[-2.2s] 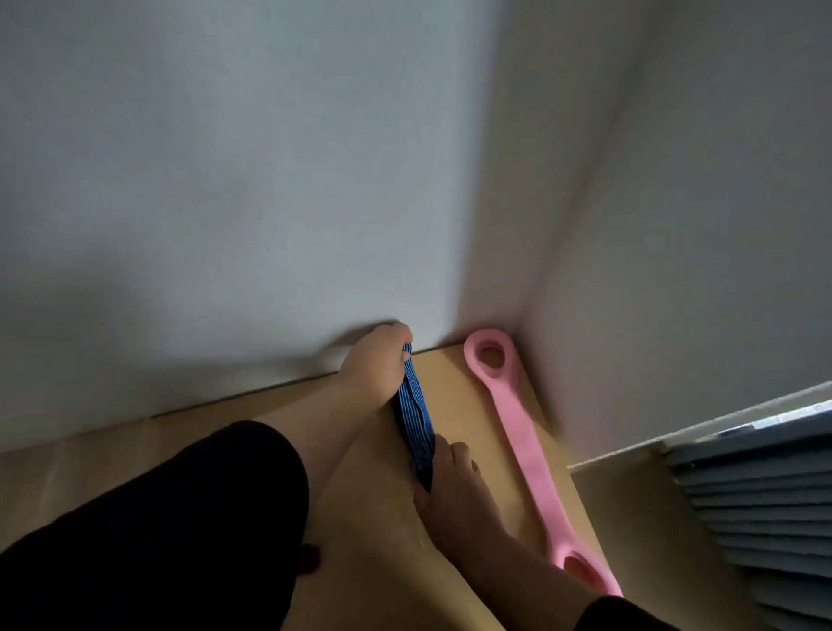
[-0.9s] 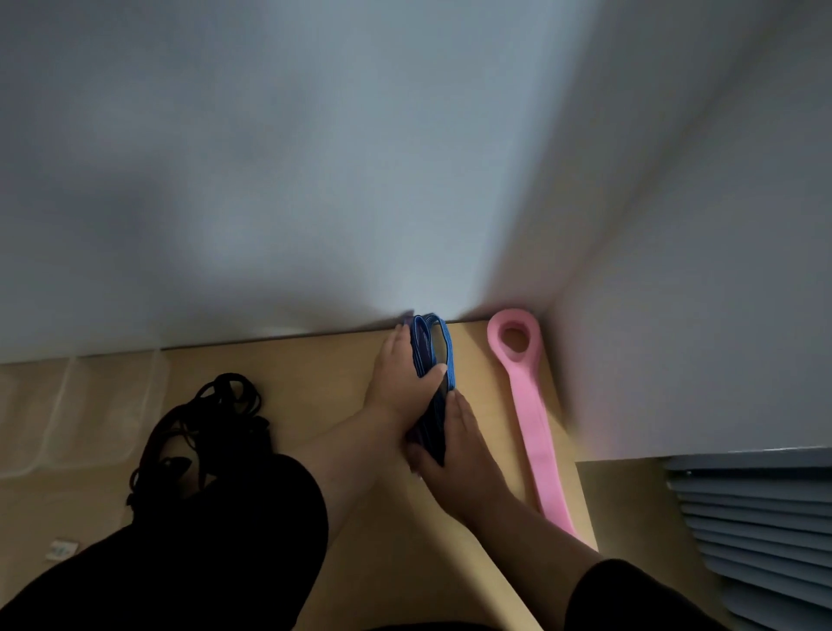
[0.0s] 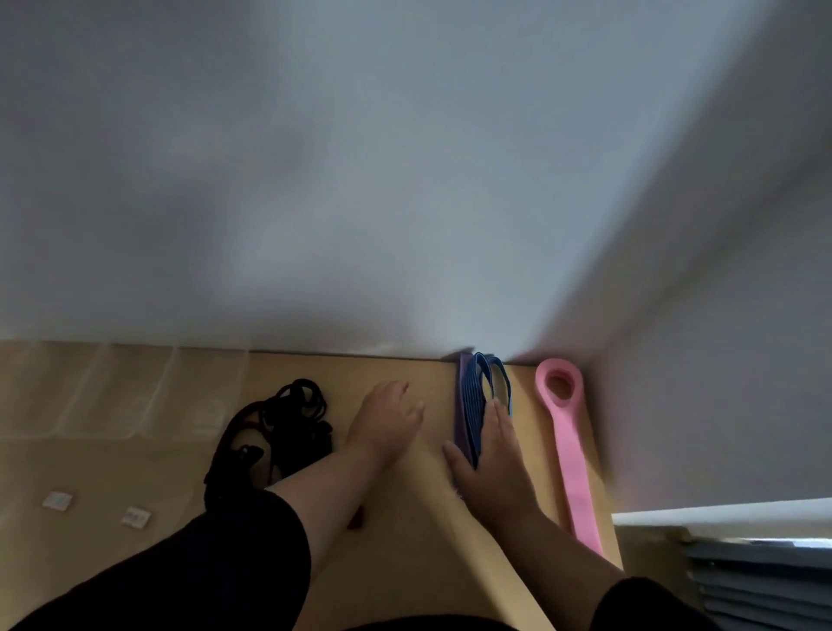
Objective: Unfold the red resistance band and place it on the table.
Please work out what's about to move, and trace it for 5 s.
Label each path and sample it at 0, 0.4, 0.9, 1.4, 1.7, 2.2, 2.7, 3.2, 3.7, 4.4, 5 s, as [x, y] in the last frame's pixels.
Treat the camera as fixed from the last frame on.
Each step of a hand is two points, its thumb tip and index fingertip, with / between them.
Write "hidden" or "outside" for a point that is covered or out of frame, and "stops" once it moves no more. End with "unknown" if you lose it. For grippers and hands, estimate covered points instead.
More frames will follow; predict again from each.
blue striped resistance band: [480, 410] [490, 430] stops
red striped resistance band: hidden [272, 519] [272, 519] [240, 427] [284, 442] [305, 445] [264, 406] [207, 332] [282, 427] [459, 561] outside
black band with hooks: [296, 416] [311, 446] [323, 428] stops
black band with hooks: [237, 458] [237, 458] [237, 520] [262, 520] [271, 534] [281, 533] stops
left hand: [418, 399]/[405, 377] [280, 422]/[285, 397] [182, 459]/[178, 458] [221, 464]/[228, 472] [259, 455]/[253, 475] [278, 455]/[279, 446] [244, 363]/[251, 343] [190, 301]/[192, 296] [216, 452]/[230, 432] [411, 610]/[385, 581] [534, 630]/outside
right hand: [445, 440]/[490, 397] [335, 449]/[364, 393] [242, 475]/[248, 446] [282, 461]/[281, 440] [301, 479]/[303, 453] [316, 477]/[315, 477] [306, 426]/[300, 408] [267, 348]/[265, 372] [334, 497]/[345, 509] outside outside

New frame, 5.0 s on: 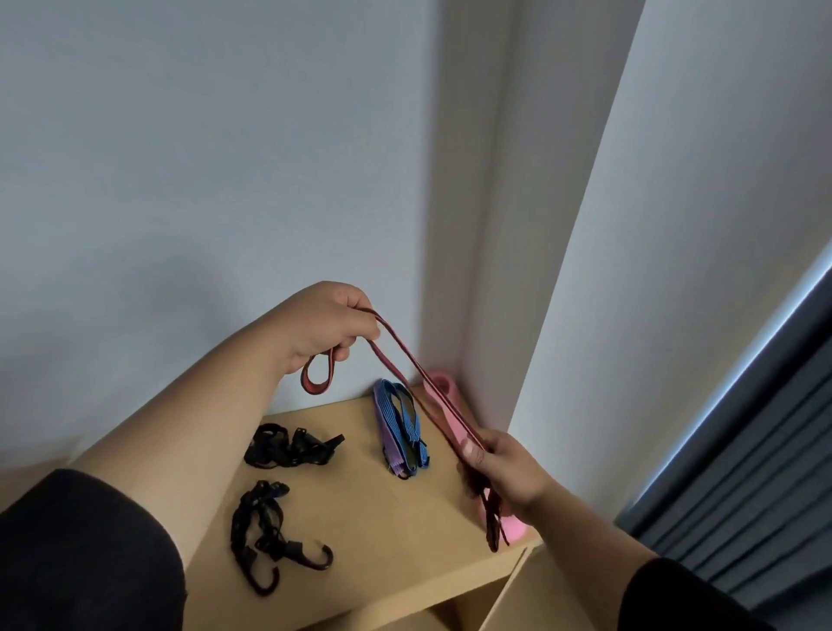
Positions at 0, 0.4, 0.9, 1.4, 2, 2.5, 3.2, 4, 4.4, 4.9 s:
red striped resistance band: [403, 362] [397, 363] [380, 357] [417, 419] [429, 395] [428, 417] [408, 434] [397, 407] stops
left hand: [374, 333]/[370, 332] [380, 322]/[371, 325] [330, 318]/[328, 323] [391, 492]/[396, 438] [452, 412]/[453, 402] [437, 321]/[426, 347] [390, 337]/[387, 359] [376, 368]/[370, 372] [378, 389]/[373, 392] [379, 390]/[378, 411]
right hand: [455, 443]/[458, 463] [451, 451]/[458, 471] [456, 455]/[472, 448] [420, 393]/[437, 396] [458, 404]/[479, 413] [424, 442]/[423, 466] [414, 470]/[419, 474] [421, 423]/[415, 428] [417, 431]/[412, 437] [414, 430]/[416, 447]

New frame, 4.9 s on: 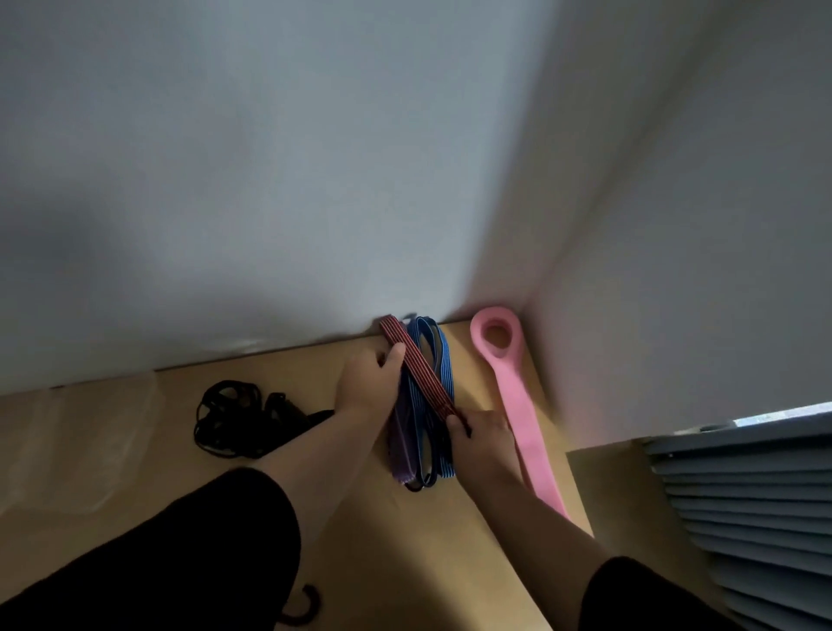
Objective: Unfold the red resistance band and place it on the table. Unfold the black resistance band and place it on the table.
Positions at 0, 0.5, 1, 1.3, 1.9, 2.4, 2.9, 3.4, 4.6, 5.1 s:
red striped resistance band: [422, 371] [427, 383] [414, 408] stops
black band with hooks: [254, 422] [254, 422] [254, 422] [254, 422] [254, 422] [252, 425] [155, 485] [35, 577] [90, 598] outside
left hand: [397, 343]/[394, 374] [392, 402]/[393, 405] [320, 508]/[309, 467] [220, 604]/[211, 552] [142, 597]/[143, 550] [148, 536]/[173, 511] [108, 466]/[122, 432] [117, 608]/[147, 561] outside/[12, 351] unknown
right hand: [448, 413]/[448, 424] [460, 449]/[470, 442] [447, 552]/[469, 485] [381, 608]/[406, 535] [264, 566]/[287, 515] [287, 482]/[301, 440] [190, 477]/[187, 479] outside outside outside/[190, 579]

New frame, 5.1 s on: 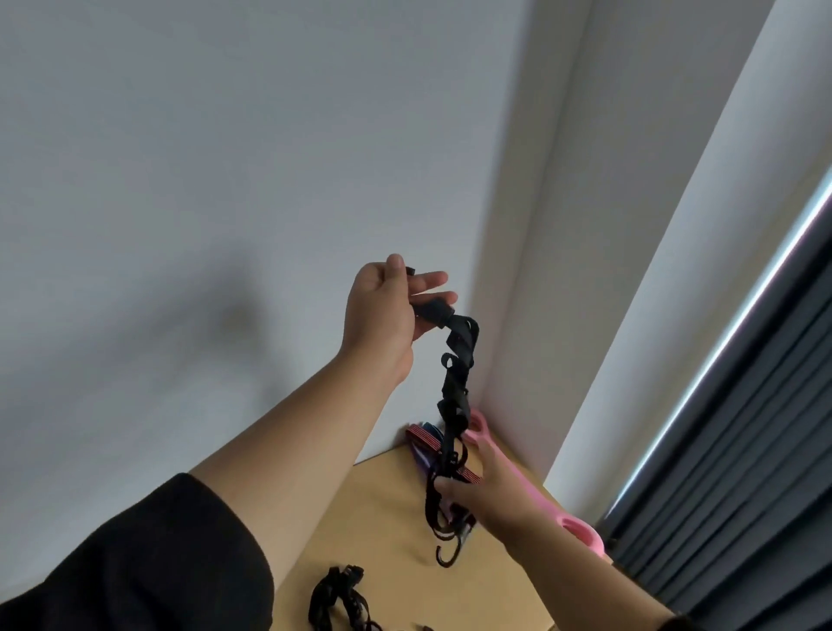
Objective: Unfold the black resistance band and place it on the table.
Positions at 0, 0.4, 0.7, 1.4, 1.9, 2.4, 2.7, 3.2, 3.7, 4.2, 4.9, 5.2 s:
black band with hooks: [454, 410] [457, 382] [426, 398] [445, 461] [447, 434] [428, 440] [435, 429] [444, 462] [424, 499] [424, 532] [429, 516] [405, 511]
black band with hooks: [341, 599] [341, 599] [341, 599] [341, 599] [341, 599] [341, 599] [341, 599] [341, 599] [341, 599] [341, 599] [341, 599] outside
left hand: [392, 259]/[411, 275] [323, 267]/[342, 279] [278, 355]/[292, 362] [464, 430]/[460, 402] [460, 494]/[451, 471] [450, 508]/[444, 523] [432, 511]/[418, 523] [389, 443]/[370, 444] [359, 445]/[362, 451] [382, 484]/[386, 486] [383, 520]/[391, 490] [364, 595]/[334, 583]
right hand: [436, 483]/[448, 448] [475, 414]/[480, 420] [476, 401]/[475, 416] [433, 394]/[428, 392] [440, 367]/[426, 334] [421, 354]/[406, 317] [449, 342]/[428, 319] [489, 515]/[501, 509] [453, 562]/[469, 557] [449, 607]/[453, 602] [440, 599]/[456, 567] outside/[393, 622]

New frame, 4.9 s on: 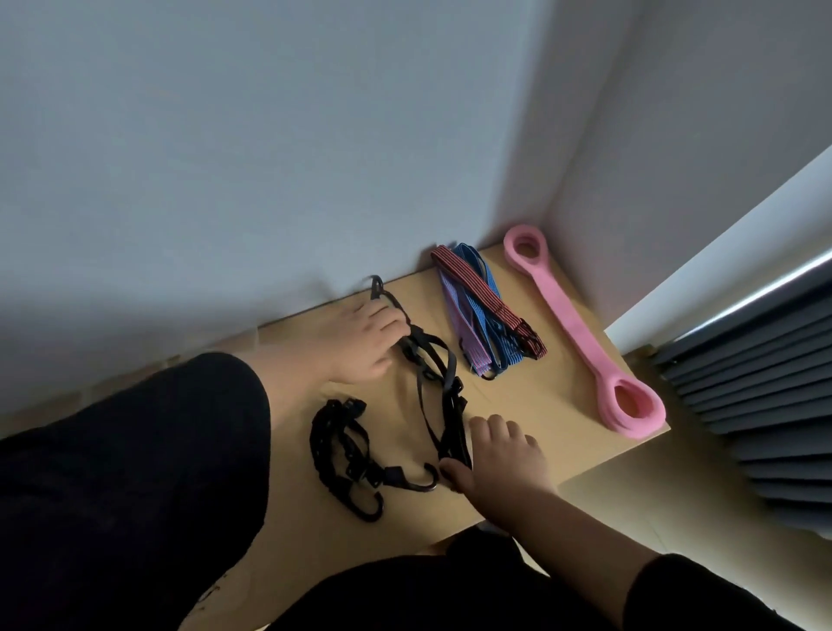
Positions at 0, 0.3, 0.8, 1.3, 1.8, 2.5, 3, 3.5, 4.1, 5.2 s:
black band with hooks: [435, 373] [415, 393] stops
black band with hooks: [351, 455] [348, 468] [320, 486] [346, 429] [465, 418] [622, 538] [552, 538] [455, 400] [434, 357] [409, 372]
left hand: [387, 362]/[401, 330] [361, 432]/[337, 412] [318, 448]/[304, 443] [359, 480]/[352, 424] [398, 387]/[376, 406] [647, 462]/[647, 494] [509, 505]/[507, 507] [406, 320]/[405, 334] [410, 287]/[400, 307] [365, 301]/[355, 324]
right hand: [440, 455]/[468, 419] [387, 491]/[386, 464] [367, 500]/[362, 476] [401, 448]/[388, 435] [504, 483]/[534, 467] [556, 627]/outside outside/[562, 611] [472, 481]/[480, 489] [437, 402]/[456, 413] [416, 435]/[444, 389]

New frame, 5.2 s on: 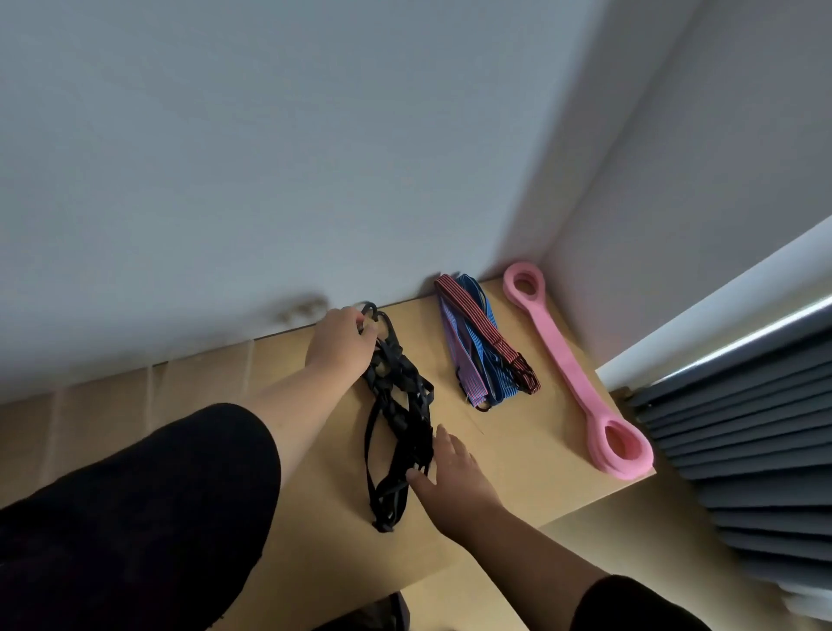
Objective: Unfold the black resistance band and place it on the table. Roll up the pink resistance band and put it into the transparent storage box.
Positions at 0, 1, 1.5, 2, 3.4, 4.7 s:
transparent storage box: [199, 380] [199, 380] [199, 380] [199, 380] [260, 411] [297, 502]
left hand: [367, 322]/[355, 345] [213, 630]/[201, 583] outside/[154, 609] outside/[217, 581] outside/[226, 579] [284, 564]/[303, 506]
right hand: [410, 463]/[439, 416] outside/[375, 560] outside/[253, 549] outside/[219, 564] [292, 498]/[275, 464] [354, 578]/[330, 541]

